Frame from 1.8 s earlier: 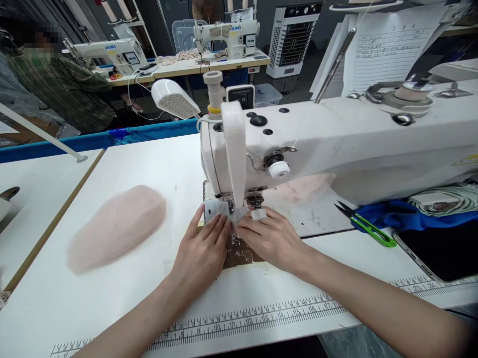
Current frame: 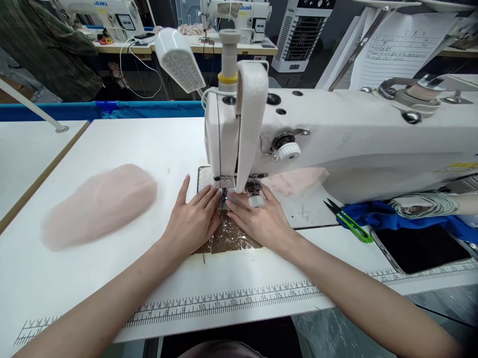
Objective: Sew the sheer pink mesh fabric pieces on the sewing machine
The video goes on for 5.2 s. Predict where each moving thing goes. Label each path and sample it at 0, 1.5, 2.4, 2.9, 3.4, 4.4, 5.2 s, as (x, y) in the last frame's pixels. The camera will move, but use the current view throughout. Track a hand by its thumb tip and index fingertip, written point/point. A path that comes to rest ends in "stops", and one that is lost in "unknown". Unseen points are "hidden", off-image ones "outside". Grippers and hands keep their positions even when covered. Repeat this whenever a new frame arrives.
sheer pink mesh piece: (223, 197) outside (41, 215) (106, 201) (95, 206) (102, 210) (102, 210)
sheer pink mesh piece: hidden hidden hidden hidden hidden (292, 176) outside
left hand: (217, 209)/(227, 193) outside outside/(49, 183) (91, 175)/(97, 168) (34, 242)/(37, 254) (141, 194)/(149, 182) (275, 346)/(251, 328)
right hand: (231, 211)/(230, 207) (209, 264)/(181, 277) (88, 225)/(92, 173) (134, 204)/(140, 170) (147, 203)/(141, 176) (310, 178)/(300, 177) (273, 353)/(287, 339)

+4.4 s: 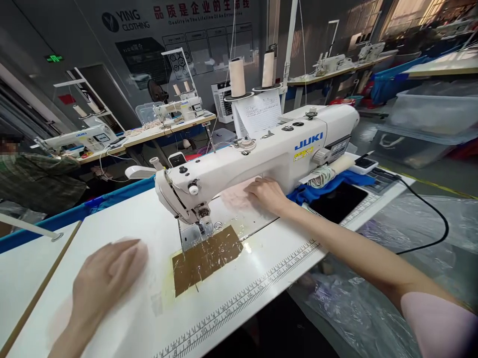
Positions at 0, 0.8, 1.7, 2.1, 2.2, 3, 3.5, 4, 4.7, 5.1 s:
sheer pink mesh piece: (240, 195) (245, 345) (214, 305) (213, 305) (213, 308) (223, 291) (216, 302) (209, 316) (216, 293) (202, 280)
left hand: (132, 252)/(137, 243) (235, 304)/(227, 309) (205, 265)/(208, 276) (205, 264)/(208, 275) (205, 263)/(208, 273) (201, 261)/(208, 262) (196, 264)/(200, 270) (207, 262)/(200, 274) (203, 258)/(199, 266) (197, 250)/(195, 261)
right hand: (251, 191)/(247, 193) (218, 293)/(243, 297) (255, 188)/(257, 184) (407, 356)/outside (369, 338)/(381, 356) (198, 261)/(214, 258) (194, 267)/(208, 266) (292, 325)/(291, 312) (203, 261)/(210, 260) (200, 248)/(203, 245)

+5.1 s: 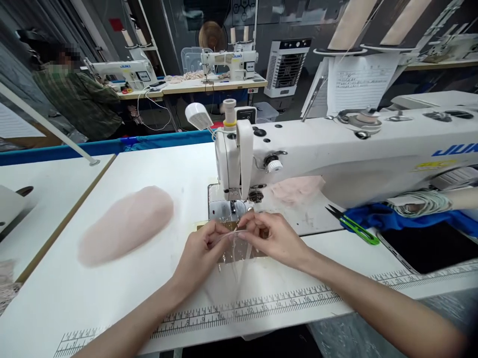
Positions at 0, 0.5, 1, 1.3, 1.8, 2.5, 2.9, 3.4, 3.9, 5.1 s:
sheer pink mesh piece: (234, 268) (237, 271) (236, 273) (237, 272) (239, 276) (243, 252) (244, 250) (244, 246) (244, 244) (240, 235)
left hand: (233, 233)/(227, 243) (236, 234)/(229, 244) (235, 235)/(229, 244) (234, 241)/(230, 245) (233, 248)/(241, 246) (230, 237)/(241, 228) (232, 231)/(243, 222) (236, 232)/(240, 217) (236, 231)/(238, 217) (228, 244)/(226, 252)
right hand: (238, 233)/(239, 229) (241, 236)/(239, 229) (239, 239)/(240, 236) (241, 236)/(237, 240) (249, 254)/(250, 267) (237, 220)/(238, 223) (251, 220)/(240, 220) (246, 221)/(244, 218) (246, 220)/(242, 218) (262, 235)/(264, 246)

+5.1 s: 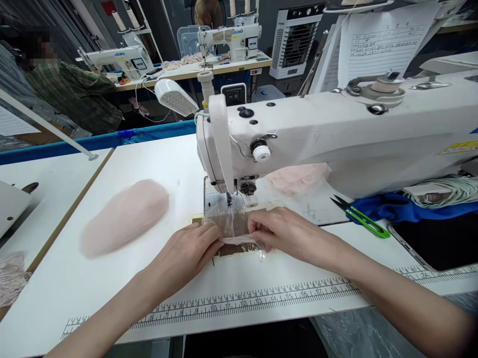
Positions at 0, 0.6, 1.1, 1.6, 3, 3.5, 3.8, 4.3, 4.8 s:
sheer pink mesh piece: (233, 229) (233, 210) (233, 224) (234, 223) (232, 209) (235, 220) (234, 219) (231, 208) (230, 210)
left hand: (220, 239)/(219, 246) (224, 216)/(216, 230) (228, 238)/(237, 233) (227, 238)/(239, 227) (225, 211)/(224, 225) (226, 232)/(234, 224) (225, 232)/(234, 223) (221, 217)/(233, 211) (218, 223)/(232, 217)
right hand: (257, 228)/(259, 240) (244, 208)/(239, 209) (249, 231)/(244, 237) (248, 226)/(244, 236) (233, 208)/(237, 208) (244, 223)/(240, 230) (244, 222)/(237, 227) (242, 212)/(236, 217) (243, 215)/(234, 218)

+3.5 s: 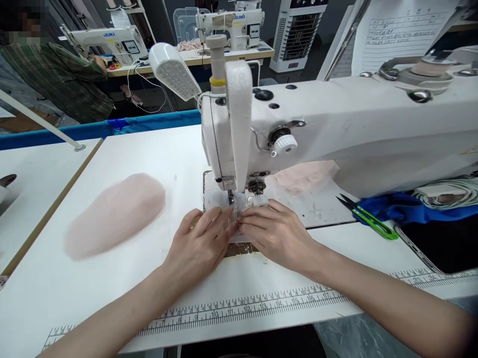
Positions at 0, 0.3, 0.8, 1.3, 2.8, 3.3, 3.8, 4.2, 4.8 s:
sheer pink mesh piece: (238, 220) (237, 218) (233, 206) (232, 209) (231, 202) (231, 202) (229, 224) (235, 229) (237, 226)
left hand: (228, 233)/(237, 224) (227, 232)/(237, 223) (223, 216)/(235, 209) (220, 222)/(235, 216) (222, 212)/(233, 206) (228, 216)/(228, 196) (217, 213)/(217, 217) (228, 223)/(237, 213) (235, 232)/(238, 209)
right hand: (249, 223)/(244, 231) (248, 222)/(240, 227) (245, 211)/(238, 215) (247, 214)/(236, 217) (245, 205)/(238, 208) (250, 206)/(239, 209) (250, 215)/(239, 224) (245, 217)/(241, 216) (241, 214)/(241, 206)

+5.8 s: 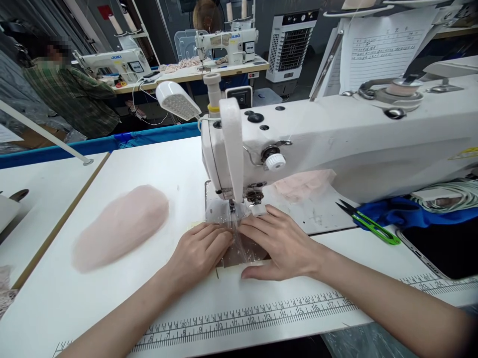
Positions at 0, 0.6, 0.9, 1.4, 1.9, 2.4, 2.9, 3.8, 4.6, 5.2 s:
sheer pink mesh piece: (237, 236) (235, 228) (235, 232) (237, 233) (236, 233) (237, 230) (236, 228) (234, 221) (235, 215) (234, 216)
left hand: (226, 240)/(233, 239) (231, 244)/(234, 240) (229, 244)/(238, 222) (230, 239)/(237, 225) (229, 238)/(236, 223) (230, 236)/(236, 221) (225, 240)/(238, 227) (226, 241)/(238, 229) (228, 240)/(238, 229) (228, 238)/(234, 225)
right hand: (239, 273)/(239, 231) (248, 235)/(241, 234) (248, 236)/(243, 241) (248, 236)/(243, 244) (248, 235)/(242, 243) (248, 230)/(242, 236) (246, 233)/(241, 237) (246, 230)/(239, 231) (244, 234)/(239, 235) (243, 232)/(238, 229)

